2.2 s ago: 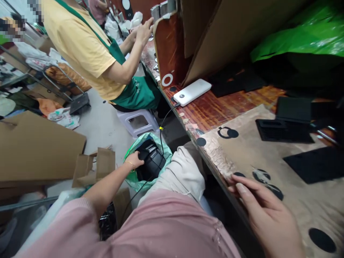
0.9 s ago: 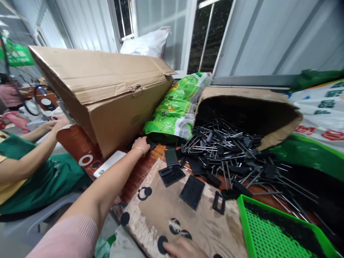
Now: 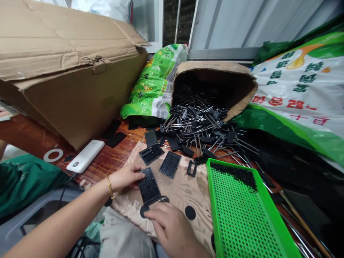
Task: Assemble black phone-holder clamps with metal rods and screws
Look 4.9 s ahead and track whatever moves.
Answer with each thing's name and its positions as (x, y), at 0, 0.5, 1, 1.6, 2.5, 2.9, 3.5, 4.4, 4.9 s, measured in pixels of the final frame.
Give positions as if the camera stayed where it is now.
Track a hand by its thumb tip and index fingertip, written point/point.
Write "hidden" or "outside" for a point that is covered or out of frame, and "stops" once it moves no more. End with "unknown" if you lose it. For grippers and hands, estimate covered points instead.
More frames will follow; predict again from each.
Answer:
black grooved base plate: (149, 186) (150, 189) (150, 189) (152, 194) (159, 211) (162, 198) (157, 232) (160, 244) (157, 249)
black clamp jaw with two metal rods: hidden (160, 131) (169, 151) (190, 202) (169, 220) (173, 221) (183, 222) (171, 208) (170, 211)
left hand: (146, 173)/(148, 172) (165, 140)/(160, 138) unknown
right hand: (157, 220)/(143, 216) (155, 218)/(143, 215) (158, 215)/(145, 212) (189, 205)/(185, 190) (169, 226)/(162, 210) (173, 226)/(167, 212) (181, 225)/(172, 214) (173, 214)/(166, 200) (175, 217)/(167, 204)

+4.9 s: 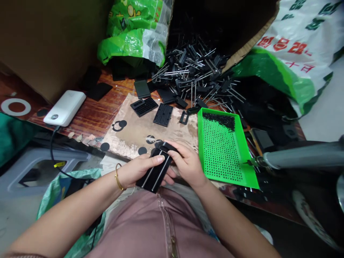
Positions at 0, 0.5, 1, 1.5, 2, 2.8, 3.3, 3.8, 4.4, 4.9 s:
black grooved base plate: (154, 172) (153, 172) (151, 177) (149, 177) (149, 180) (151, 177) (150, 176) (150, 146) (149, 156) (147, 152)
black clamp jaw with two metal rods: (164, 146) (165, 148) (162, 152) (160, 152) (159, 154) (158, 151) (157, 150) (131, 133) (140, 177) (141, 174)
black clamp jaw with two metal rods: hidden hidden hidden hidden hidden hidden hidden hidden (183, 99) (183, 118)
left hand: (166, 156)/(173, 171) (165, 157)/(172, 169) (166, 164)/(168, 171) (171, 168)/(166, 169) (166, 176)/(165, 173) (166, 165)/(166, 168) (160, 160)/(165, 171) (129, 136)/(146, 127) (146, 138)/(166, 156) (139, 140)/(159, 146)
right hand: (169, 149)/(162, 142) (167, 152)/(160, 145) (165, 155)/(157, 148) (161, 154)/(153, 146) (159, 156)/(152, 150) (162, 151)/(152, 146) (162, 150)/(151, 145) (160, 148)/(159, 149) (183, 99)/(186, 100) (185, 119)/(181, 120)

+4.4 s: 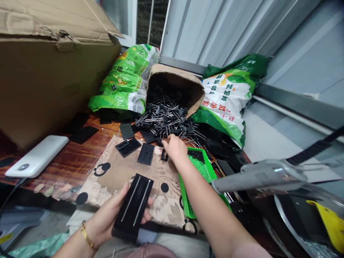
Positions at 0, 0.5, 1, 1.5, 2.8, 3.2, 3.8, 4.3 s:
black grooved base plate: (134, 204) (131, 199) (125, 203) (125, 203) (129, 218) (129, 220) (133, 223) (132, 227)
black clamp jaw with two metal rods: (125, 234) (125, 230) (118, 236) (119, 237) (125, 255) outside outside outside
black clamp jaw with two metal rods: (163, 140) (164, 158) (166, 181) (163, 176) (158, 179) (142, 182) (142, 185) (141, 188)
left hand: (133, 183)/(152, 201) (125, 185)/(145, 190) (119, 186)/(142, 194) (117, 185)/(140, 192) (126, 201)/(141, 199) (127, 197)/(146, 209) (130, 200)/(149, 214) (133, 203)/(148, 208)
right hand: (163, 141)/(165, 141) (166, 159)/(163, 159) (166, 175)/(167, 174) (162, 181)/(159, 173) (162, 189)/(156, 180) (143, 186)/(136, 183) (143, 187)/(136, 184) (143, 190)/(135, 187)

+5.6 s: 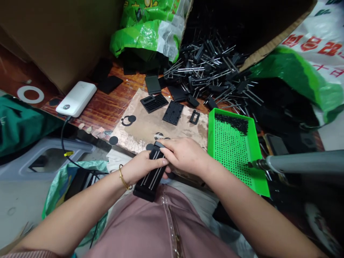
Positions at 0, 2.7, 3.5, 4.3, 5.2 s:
black grooved base plate: (151, 176) (152, 123) (155, 148) (154, 149) (167, 166)
black clamp jaw with two metal rods: (144, 194) (159, 141) (156, 170) (156, 171) (152, 192)
black clamp jaw with two metal rods: (160, 146) (143, 99) (153, 120) (151, 123) (184, 135)
left hand: (172, 161)/(169, 165) (149, 116)/(157, 106) (157, 131)/(165, 131) (161, 132)/(163, 131) (140, 138)/(178, 150)

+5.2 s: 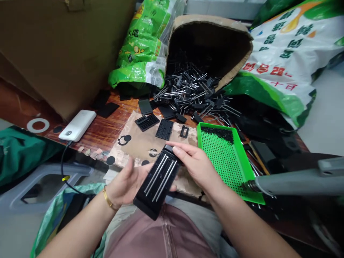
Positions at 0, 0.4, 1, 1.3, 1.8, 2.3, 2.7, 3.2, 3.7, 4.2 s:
black grooved base plate: (159, 181) (158, 184) (157, 185) (154, 186) (156, 186) (156, 188) (149, 177) (168, 160) (166, 167) (170, 168)
black clamp jaw with two metal rods: (146, 208) (148, 210) (148, 211) (145, 208) (148, 208) (149, 214) (139, 194) (140, 173) (141, 157) (143, 161)
black clamp jaw with two metal rods: (171, 150) (166, 156) (163, 157) (162, 157) (163, 158) (164, 158) (163, 156) (179, 162) (178, 167) (182, 169)
black cover plate with center hole: hidden hidden hidden hidden hidden hidden hidden (246, 117) (253, 115) (195, 151)
left hand: (132, 157)/(168, 164) (164, 163)/(171, 175) (165, 164)/(171, 175) (171, 171)/(169, 174) (170, 169)/(169, 172) (166, 166)/(171, 174) (167, 168)/(162, 169) (164, 163)/(178, 152) (158, 171)/(176, 155) (184, 156)/(183, 141)
right hand: (172, 148)/(165, 143) (167, 154)/(159, 149) (165, 155)/(157, 151) (163, 156)/(155, 152) (163, 156)/(156, 153) (165, 155)/(157, 153) (179, 137)/(174, 130) (241, 121)/(250, 115) (259, 114)/(261, 107) (198, 137)/(193, 129)

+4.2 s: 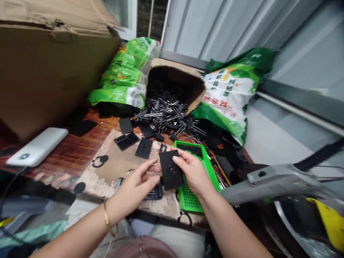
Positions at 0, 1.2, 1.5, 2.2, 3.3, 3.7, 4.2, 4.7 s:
black grooved base plate: (148, 190) (138, 191) (138, 193) (136, 194) (141, 202) (142, 199) stops
black clamp jaw with two metal rods: (120, 186) (116, 192) (117, 193) (117, 191) (120, 202) (122, 199) stops
black clamp jaw with two metal rods: (160, 190) (156, 190) (154, 193) (152, 196) (158, 197) stops
black cover plate with center hole: (171, 170) (160, 167) (160, 172) (158, 175) (140, 196) (140, 192) stops
left hand: (160, 176)/(161, 161) (123, 200)/(124, 171) (122, 201)/(127, 169) (120, 193)/(122, 167) (134, 208)/(137, 182) (134, 205)/(137, 180) (133, 204)/(137, 179) (136, 205)/(137, 179)
right hand: (173, 156)/(169, 148) (172, 169)/(158, 174) (173, 177)/(161, 179) (172, 177)/(157, 182) (150, 206)/(149, 186) (148, 203)/(148, 183) stops

